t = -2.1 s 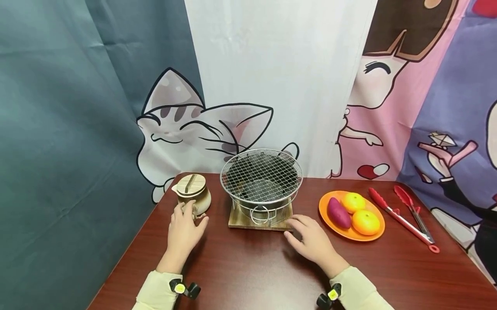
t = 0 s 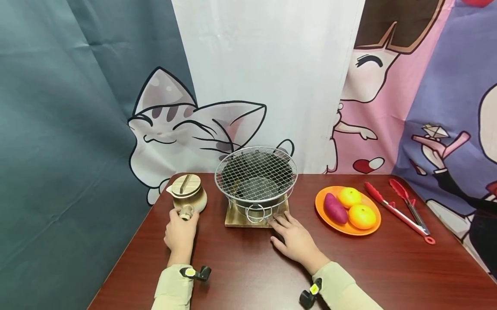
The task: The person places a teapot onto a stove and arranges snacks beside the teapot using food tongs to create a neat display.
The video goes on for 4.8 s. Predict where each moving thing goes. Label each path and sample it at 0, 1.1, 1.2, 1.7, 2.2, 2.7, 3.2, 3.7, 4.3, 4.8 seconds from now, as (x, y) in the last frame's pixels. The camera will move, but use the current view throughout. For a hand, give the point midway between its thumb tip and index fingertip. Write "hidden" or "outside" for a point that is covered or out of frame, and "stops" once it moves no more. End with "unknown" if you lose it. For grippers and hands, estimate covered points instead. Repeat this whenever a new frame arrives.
ceramic side-handle teapot with wooden lid: (189, 195) (188, 195) (189, 194) (189, 191) (190, 183) (189, 174) (188, 163) (191, 153) (202, 144) (212, 140)
left hand: (186, 211) (183, 214) (183, 213) (183, 207) (181, 198) (179, 188) (177, 176) (180, 167) (191, 159) (200, 154)

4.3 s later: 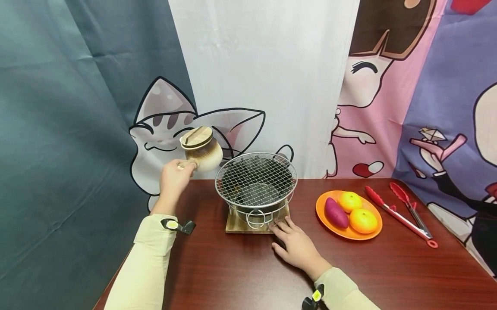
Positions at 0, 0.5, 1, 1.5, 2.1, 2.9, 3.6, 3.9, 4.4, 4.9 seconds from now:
ceramic side-handle teapot with wooden lid: (202, 150) (212, 145) (222, 143) (230, 142) (238, 142) (242, 146) (244, 150) stops
left hand: (191, 164) (200, 159) (210, 155) (218, 154) (221, 154) (224, 157) (225, 159) (226, 160) (225, 158) (228, 145)

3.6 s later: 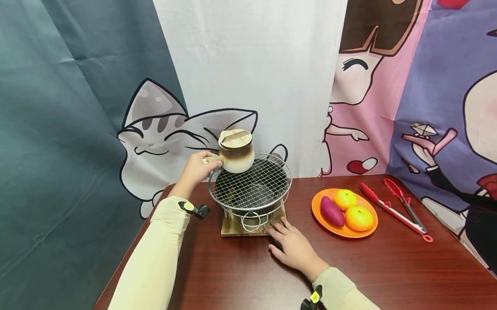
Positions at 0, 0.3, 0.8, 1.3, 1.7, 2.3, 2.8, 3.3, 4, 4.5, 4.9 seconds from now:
left hand: (218, 161) (218, 162) (217, 159) (220, 146) (232, 139) (236, 138) (235, 138) (227, 138) (212, 162) (212, 190) (216, 204)

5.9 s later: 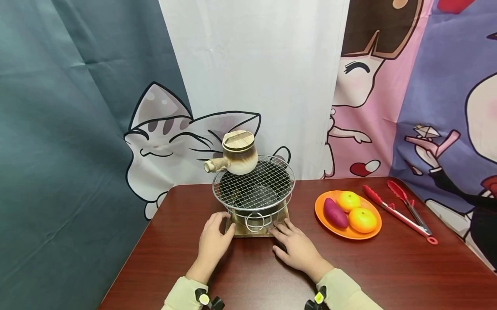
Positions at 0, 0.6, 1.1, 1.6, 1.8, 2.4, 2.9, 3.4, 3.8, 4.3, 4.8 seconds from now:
left hand: (231, 221) (247, 233) (252, 239) stops

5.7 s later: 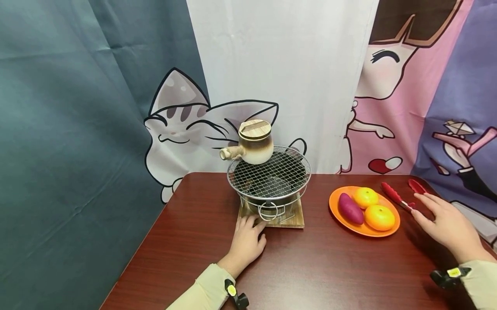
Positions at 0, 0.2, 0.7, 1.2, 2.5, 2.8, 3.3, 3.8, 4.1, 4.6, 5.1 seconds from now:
red and steel food tongs: (419, 205) (419, 205) (419, 205) (425, 209) (427, 207) (430, 206) (439, 204) (448, 203) (449, 205) (446, 212) (447, 226)
right hand: (416, 203) (422, 203) (432, 211) (430, 215) (431, 212) (433, 210) (443, 204) (451, 206) (451, 209) (448, 216) (449, 226)

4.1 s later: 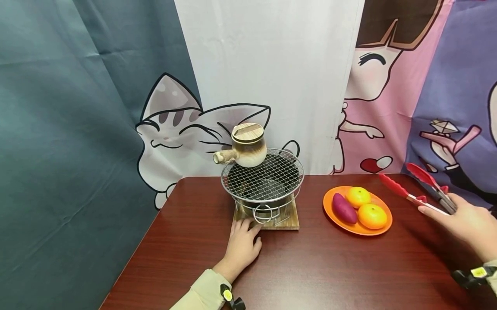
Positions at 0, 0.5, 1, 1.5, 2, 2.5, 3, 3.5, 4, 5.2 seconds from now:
red and steel food tongs: (434, 200) (432, 206) (431, 218) (426, 229) (421, 235) (418, 235) (421, 231) (419, 219) (407, 207) (385, 180)
orange mandarin: (372, 216) (372, 216) (372, 216) (372, 216) (372, 216) (373, 216) (375, 212) (372, 201) (362, 191) (342, 168)
right hand: (440, 206) (438, 212) (438, 221) (435, 233) (431, 239) (428, 239) (431, 235) (430, 222) (418, 211) (392, 183)

